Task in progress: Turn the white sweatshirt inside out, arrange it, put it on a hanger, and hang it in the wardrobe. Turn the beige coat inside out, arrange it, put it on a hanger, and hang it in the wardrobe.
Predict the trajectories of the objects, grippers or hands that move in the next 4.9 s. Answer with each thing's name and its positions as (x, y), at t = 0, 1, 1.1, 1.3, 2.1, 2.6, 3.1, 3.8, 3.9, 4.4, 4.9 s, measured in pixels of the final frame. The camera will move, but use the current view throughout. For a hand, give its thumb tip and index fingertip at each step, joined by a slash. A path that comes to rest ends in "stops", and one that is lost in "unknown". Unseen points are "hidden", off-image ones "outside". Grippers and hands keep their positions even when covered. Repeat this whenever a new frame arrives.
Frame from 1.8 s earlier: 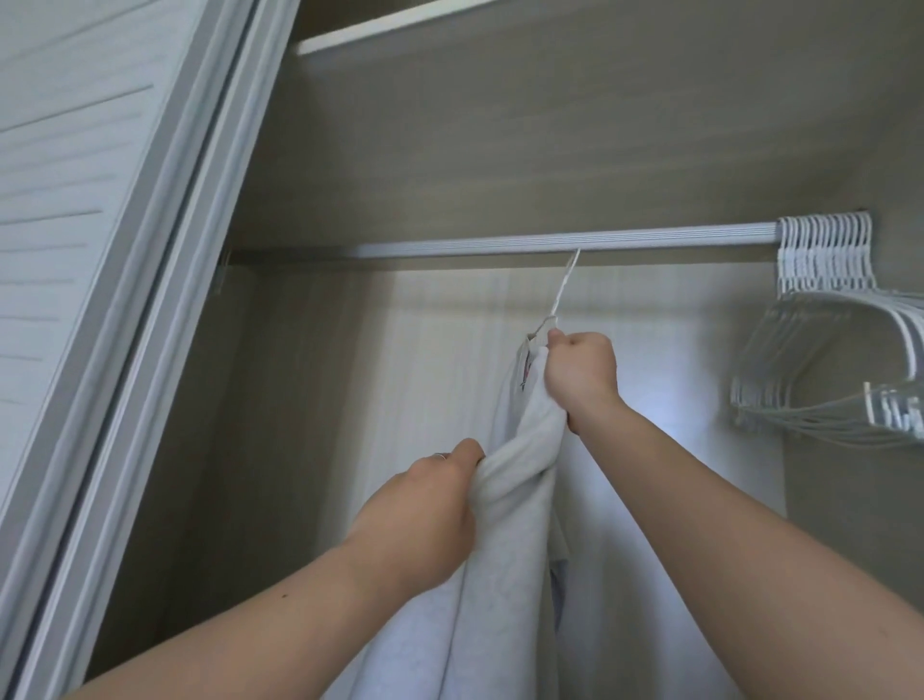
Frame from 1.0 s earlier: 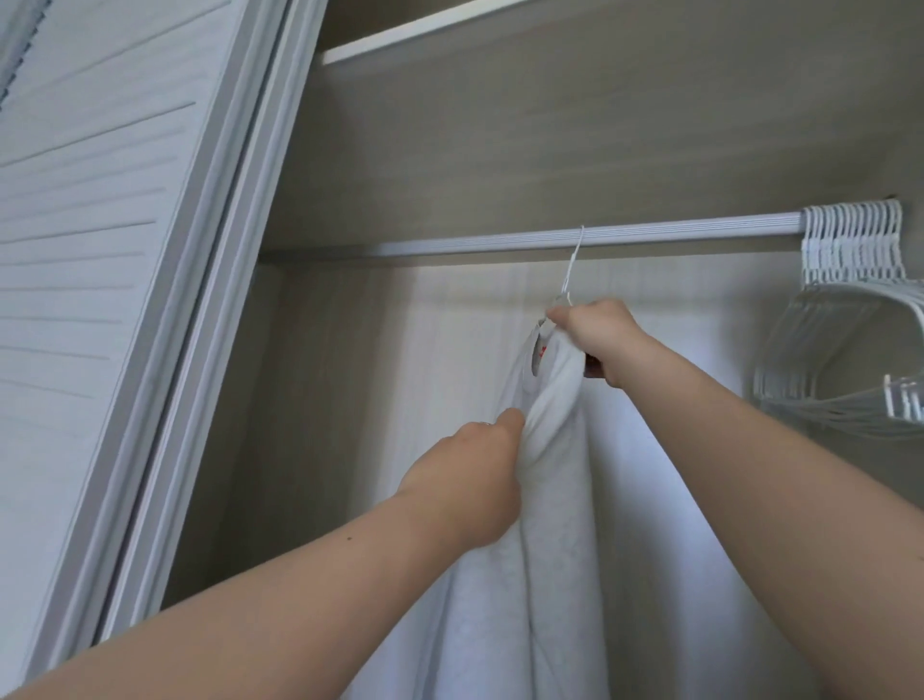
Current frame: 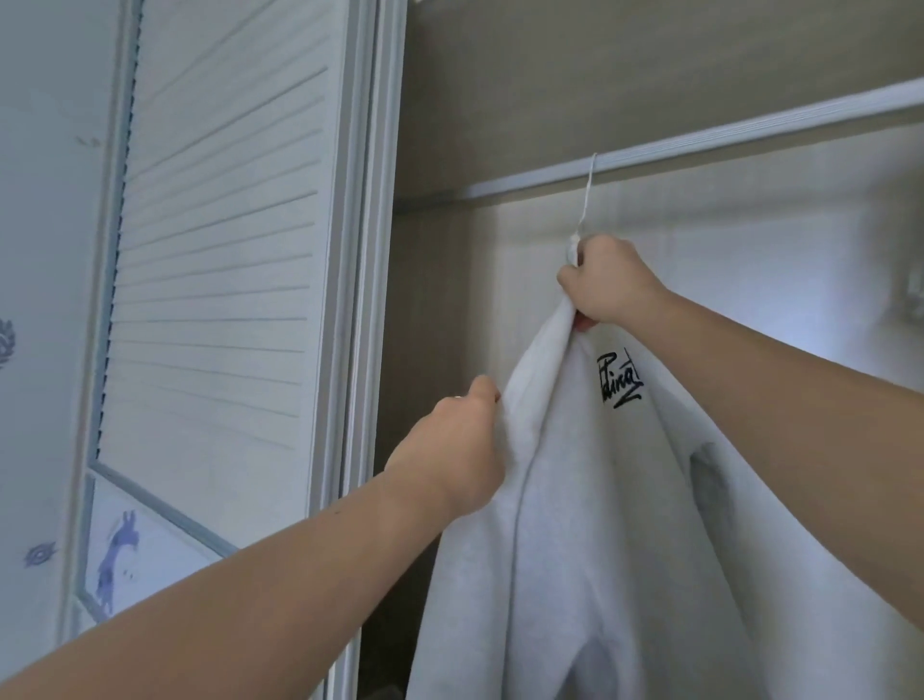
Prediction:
white sweatshirt: (577, 520) (375, 454) (378, 455) (388, 456) outside hidden hidden hidden hidden hidden hidden
white wire hanger: (577, 235) (391, 256) (390, 257) (396, 259) hidden hidden hidden hidden hidden hidden hidden
left hand: (473, 440)/(492, 414) (381, 385)/(379, 369) (377, 388)/(374, 368) (382, 393)/(375, 369) outside unknown
right hand: (573, 271)/(583, 286) (406, 296)/(398, 299) (404, 295)/(396, 298) (402, 286)/(404, 283) (72, 268)/(129, 125) unknown

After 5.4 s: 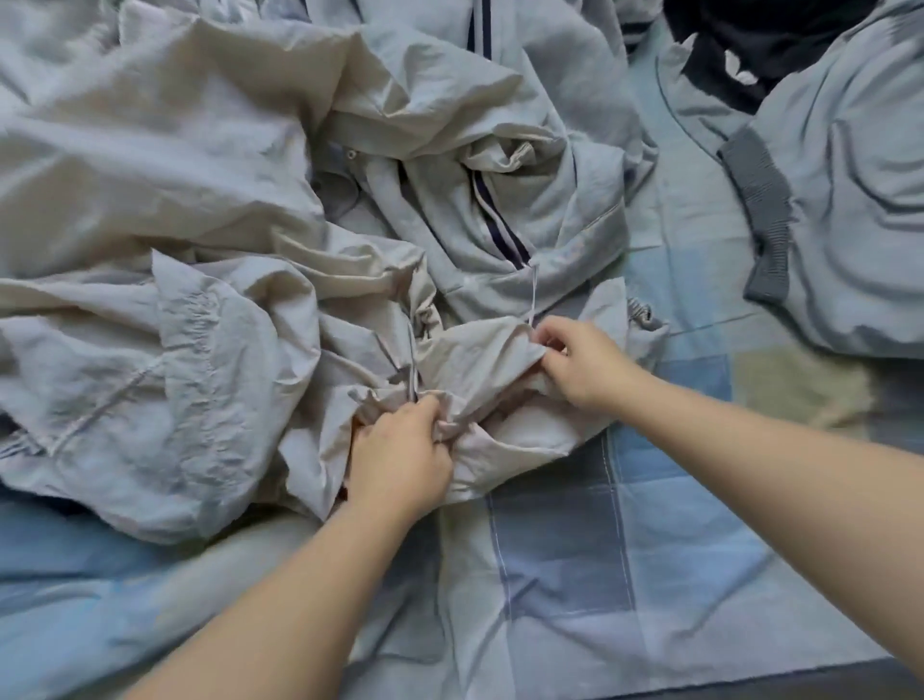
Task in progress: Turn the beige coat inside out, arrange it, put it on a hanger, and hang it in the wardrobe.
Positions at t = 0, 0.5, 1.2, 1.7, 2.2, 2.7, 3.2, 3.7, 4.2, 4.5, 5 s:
left hand: (436, 431)/(444, 404) (436, 684)/outside unknown
right hand: (545, 352)/(533, 355) outside unknown

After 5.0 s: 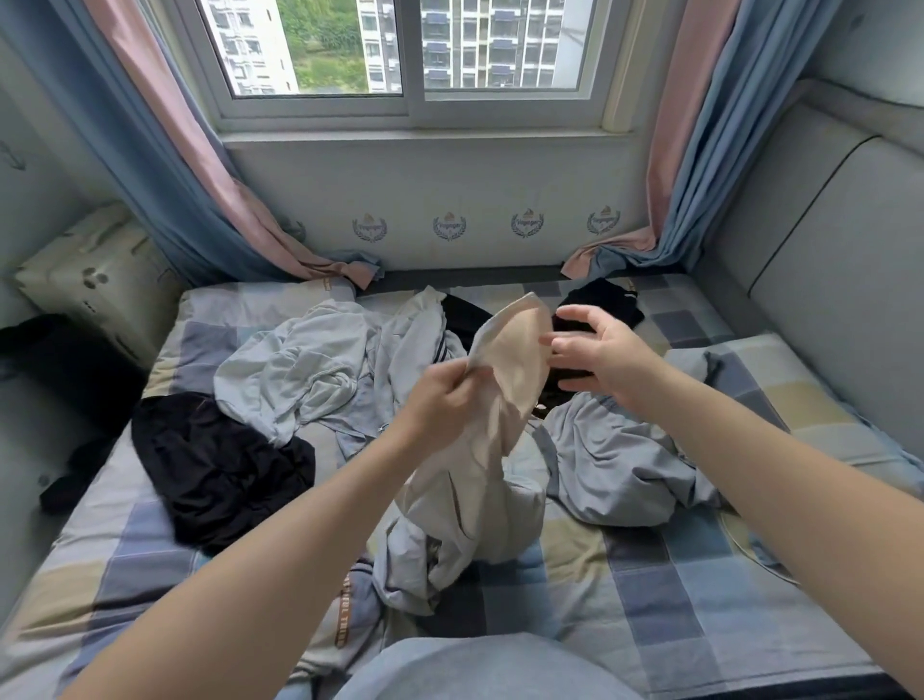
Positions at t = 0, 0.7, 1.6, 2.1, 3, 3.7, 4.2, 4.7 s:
beige coat: (469, 469) (475, 457) (530, 463) (466, 454) (559, 477) (465, 525) (506, 494) (548, 506)
left hand: (486, 369)/(481, 401) (403, 257)/(426, 259) (490, 335)/(492, 361) (465, 297)/(474, 306) (572, 424)/(507, 379) (455, 374)/(474, 384) (442, 388)/(448, 398) (523, 427)/(523, 440)
right hand: (551, 342)/(552, 319) (533, 403)/(551, 428) (559, 345)/(561, 333) (537, 441)/(520, 448) (550, 289)/(536, 301) (464, 514)/(493, 476) (604, 383)/(598, 396) (544, 372)/(553, 363)

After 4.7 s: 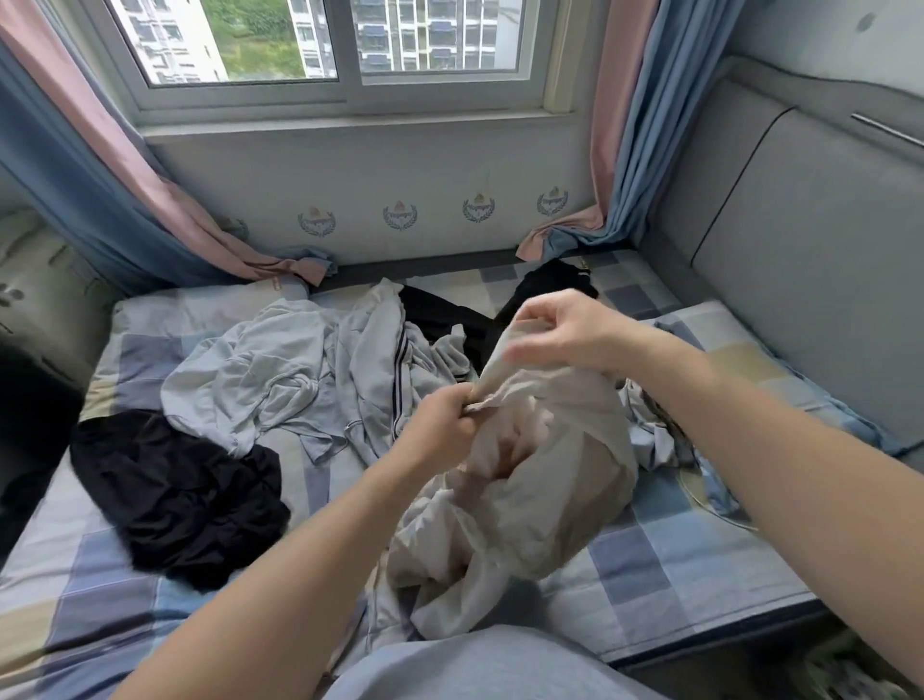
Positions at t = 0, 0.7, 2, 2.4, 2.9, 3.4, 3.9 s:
beige coat: (513, 483) (484, 492) (490, 486) (502, 489) (507, 483) (550, 505) (553, 625)
left hand: (484, 410)/(485, 422) (447, 389)/(474, 383) (378, 455)/(402, 445) (368, 456)/(384, 442) (463, 453)/(454, 508) (501, 465)/(502, 488) (484, 508)/(500, 519)
right hand: (498, 353)/(507, 343) (548, 362)/(544, 340) (598, 392)/(582, 381) (623, 400)/(602, 392) (599, 395)/(567, 387) (652, 421)/(600, 410) (719, 680)/(689, 667)

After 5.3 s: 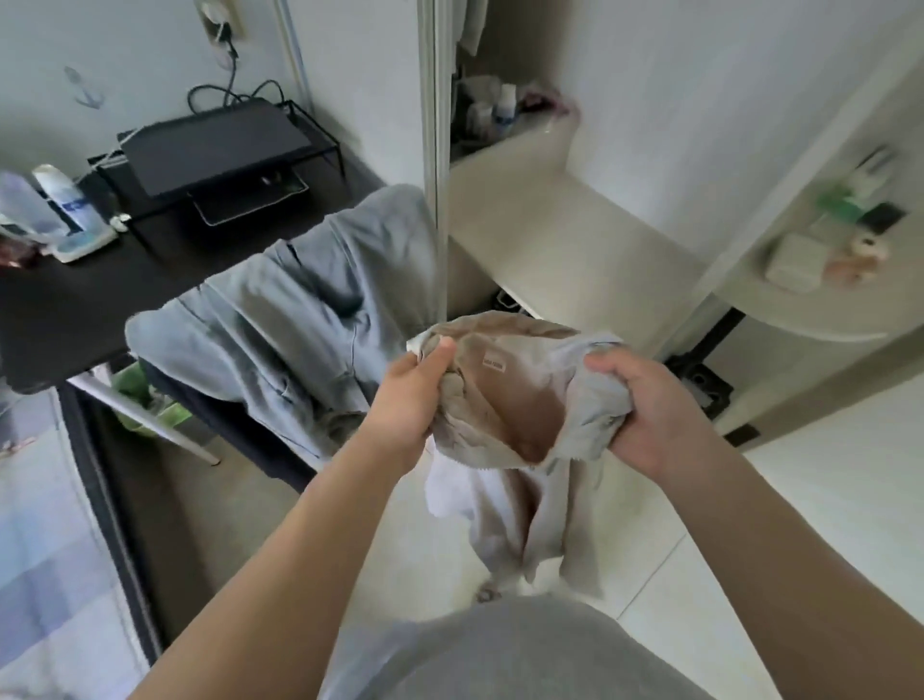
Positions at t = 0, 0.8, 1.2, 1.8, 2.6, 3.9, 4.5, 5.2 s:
beige coat: (520, 440) outside outside outside outside (558, 10) (468, 417) (303, 682)
white wire hanger: hidden hidden hidden hidden hidden outside (769, 384) (492, 634)
left hand: (448, 342)/(463, 362) outside outside outside outside outside (462, 223)/(465, 244) (304, 475)/(297, 501)
right hand: (581, 361)/(568, 355) outside outside unknown

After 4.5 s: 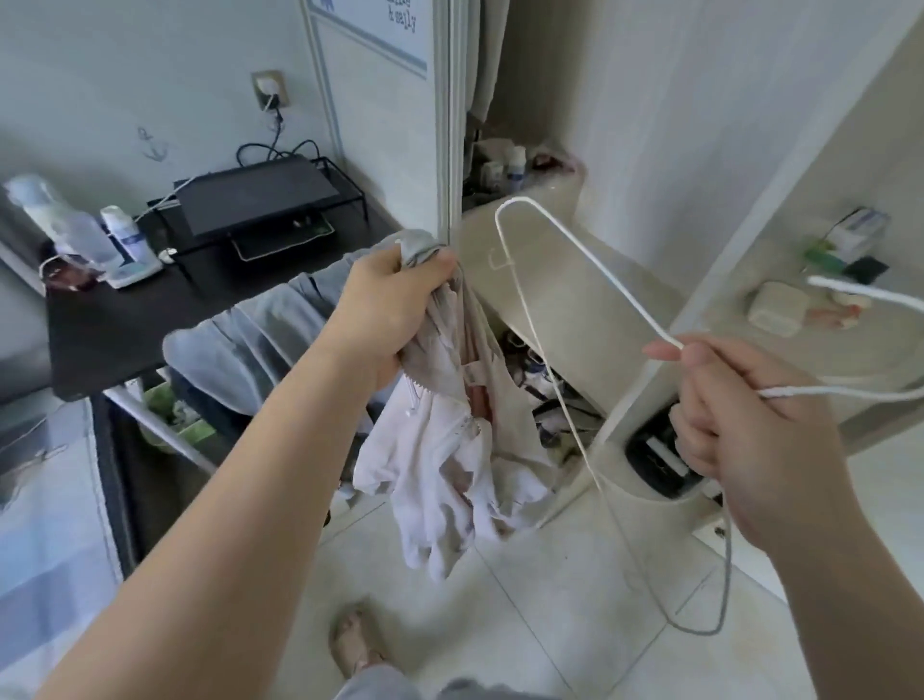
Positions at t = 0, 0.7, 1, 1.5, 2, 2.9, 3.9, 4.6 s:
beige coat: (448, 426) (282, 651) (279, 649) (306, 605) (339, 653) (355, 675) (309, 646) (329, 655)
white wire hanger: (693, 397) (447, 607) (389, 590) (420, 583) (425, 586) (430, 540) (306, 472) (304, 531)
left hand: (448, 259)/(450, 276) (299, 463)/(292, 487) (299, 492)/(286, 515) (283, 471)/(291, 486) (378, 529)/(385, 541) (378, 534)/(375, 556) (276, 511)/(257, 571) (259, 580)/(256, 624)
right hand: (699, 348)/(655, 346) (427, 573)/(408, 615) (372, 549)/(361, 582) (412, 543)/(402, 576) (399, 547)/(385, 589) (424, 486)/(426, 517) (391, 592)/(379, 585) (507, 505)/(488, 497)

